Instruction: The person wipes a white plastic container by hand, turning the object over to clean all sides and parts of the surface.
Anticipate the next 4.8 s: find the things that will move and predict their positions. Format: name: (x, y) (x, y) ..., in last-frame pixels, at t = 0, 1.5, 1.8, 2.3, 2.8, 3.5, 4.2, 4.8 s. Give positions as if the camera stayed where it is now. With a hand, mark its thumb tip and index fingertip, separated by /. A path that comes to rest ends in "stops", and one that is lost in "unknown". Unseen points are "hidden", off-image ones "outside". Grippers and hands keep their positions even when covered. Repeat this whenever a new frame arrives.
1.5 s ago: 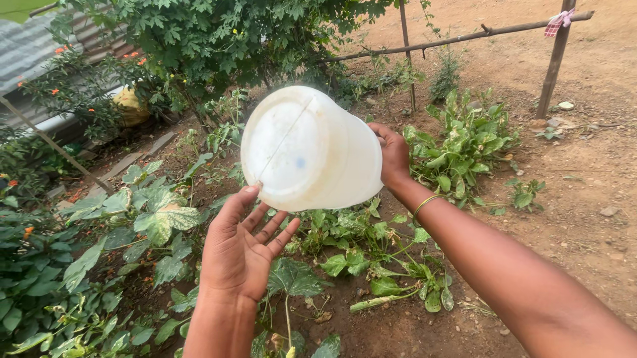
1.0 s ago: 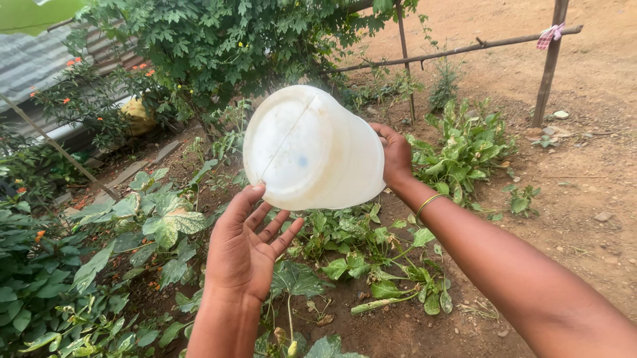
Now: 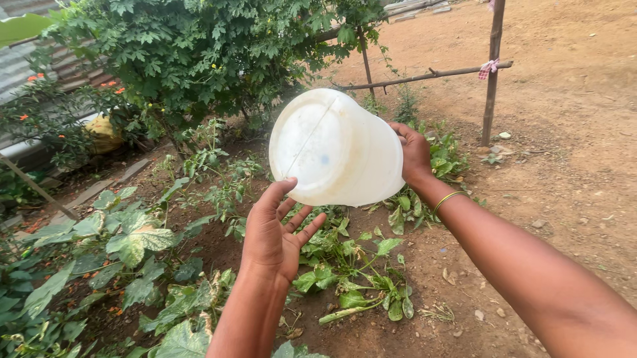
white plastic container: (334, 150) (273, 163) (256, 165) (234, 168) (216, 177) (258, 169) (323, 155) (334, 158)
left hand: (290, 181)/(288, 183) (203, 209)/(216, 202) (181, 212)/(197, 201) (158, 217)/(175, 208) (143, 224)/(155, 217) (195, 210)/(207, 209) (275, 185)/(275, 188) (289, 184)/(280, 191)
right hand: (385, 138)/(384, 127) (329, 153)/(328, 140) (313, 157)/(310, 146) (296, 157)/(292, 148) (278, 166)/(274, 158) (314, 155)/(313, 144) (371, 141)/(370, 131) (379, 147)/(379, 137)

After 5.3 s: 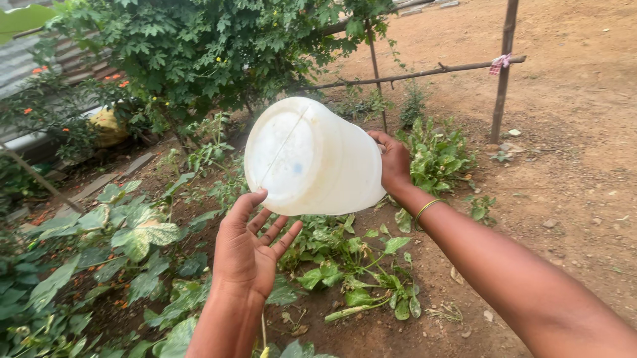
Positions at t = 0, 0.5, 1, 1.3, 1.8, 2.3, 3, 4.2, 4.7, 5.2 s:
white plastic container: (314, 159) (271, 168) (262, 177) (290, 174) (329, 170) (335, 186) (247, 198) (80, 193) outside outside
left hand: (259, 193)/(261, 194) (205, 211)/(213, 209) (182, 214)/(191, 213) (213, 209)/(234, 211) (259, 198)/(281, 205) (263, 206)/(281, 220) (158, 235)/(188, 236) (15, 291)/(65, 239) outside outside
right hand: (363, 146)/(364, 136) (327, 155)/(326, 144) (319, 161)/(321, 151) (342, 156)/(345, 146) (378, 151)/(383, 138) (384, 168)/(387, 158) (301, 164)/(306, 151) (108, 124)/(98, 105) unknown

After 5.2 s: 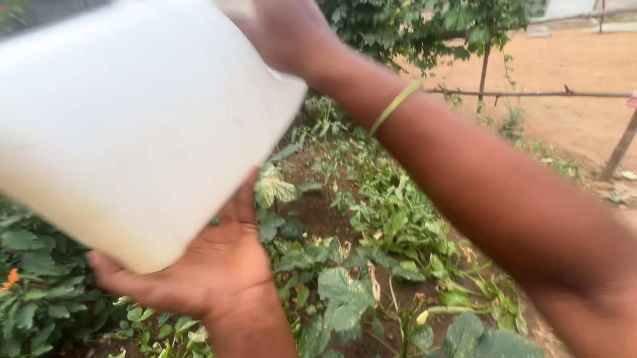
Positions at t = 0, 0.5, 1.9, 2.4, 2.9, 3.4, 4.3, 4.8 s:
white plastic container: (144, 124) (346, 108) (430, 89) (461, 85) (438, 78) (408, 81) (403, 79) (422, 82)
left hand: (88, 260)/(118, 171) (298, 186)/(314, 154) (374, 81)/(376, 86) (409, 87)/(407, 99) (392, 81)/(405, 91) (370, 83)/(380, 93) (378, 84)/(354, 93) (410, 94)/(374, 94)

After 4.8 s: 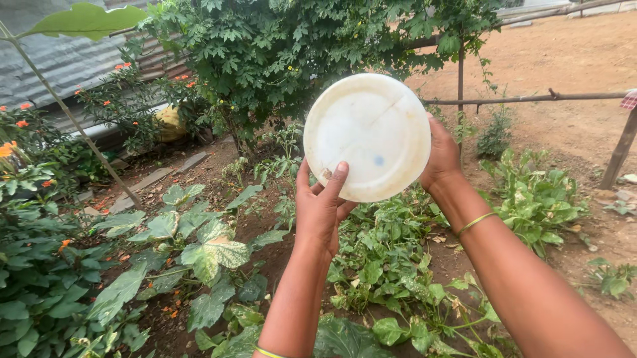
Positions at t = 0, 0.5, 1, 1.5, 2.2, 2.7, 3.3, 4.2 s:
white plastic container: (367, 137) (384, 126) (395, 135) (379, 142) (342, 155) (331, 158) (358, 147) (399, 118)
left hand: (345, 166)/(309, 158) (354, 162)/(331, 145) (365, 173)/(346, 156) (346, 183)/(328, 161) (303, 195)/(285, 174) (296, 198)/(275, 183) (328, 184)/(305, 178) (365, 158)/(356, 143)
right hand: (427, 113)/(409, 108) (448, 106)/(426, 101) (457, 109)/(438, 105) (432, 120)/(413, 118) (385, 142)/(366, 137) (371, 146)/(350, 142) (402, 135)/(373, 128) (455, 101)/(429, 96)

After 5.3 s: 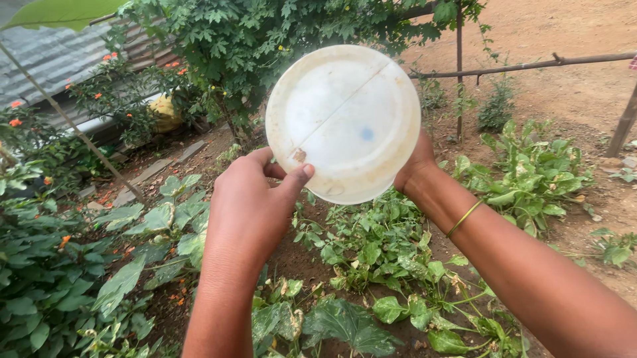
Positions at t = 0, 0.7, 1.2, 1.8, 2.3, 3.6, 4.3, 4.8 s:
white plastic container: (343, 124) (350, 118) (382, 101) (403, 87) (401, 103) (315, 135) (321, 132) (361, 118)
left hand: (308, 170)/(286, 179) (318, 166)/(289, 181) (347, 144)/(333, 148) (370, 142)/(357, 118) (382, 155)/(332, 115) (285, 167)/(252, 145) (288, 158)/(254, 142) (338, 152)/(292, 129)
right hand: (398, 108)/(369, 104) (404, 101)/(375, 97) (446, 80)/(419, 79) (473, 70)/(449, 70) (462, 89)/(439, 86) (361, 133)/(340, 126) (362, 125)/(336, 121) (409, 108)/(386, 101)

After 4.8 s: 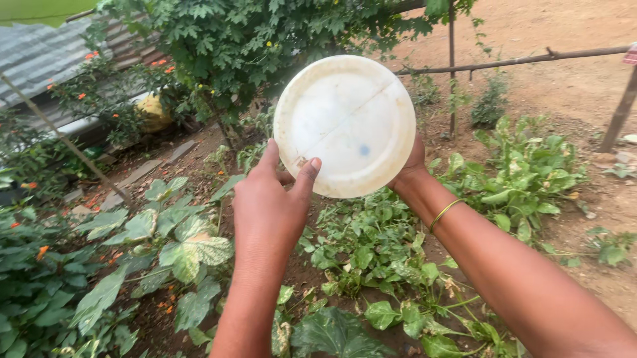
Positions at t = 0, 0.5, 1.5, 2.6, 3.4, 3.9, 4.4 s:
white plastic container: (344, 126) (361, 125) (309, 151) (324, 138) (343, 136) (329, 148) (330, 142)
left hand: (317, 166)/(268, 141) (335, 164)/(289, 143) (278, 187)/(232, 161) (292, 172)/(258, 156) (312, 168)/(288, 160) (299, 176)/(270, 176) (300, 170)/(270, 167)
right hand: (396, 113)/(372, 106) (420, 106)/(395, 105) (363, 137)/(341, 133) (378, 126)/(352, 119) (405, 117)/(377, 118) (386, 128)/(359, 126) (388, 123)/(360, 121)

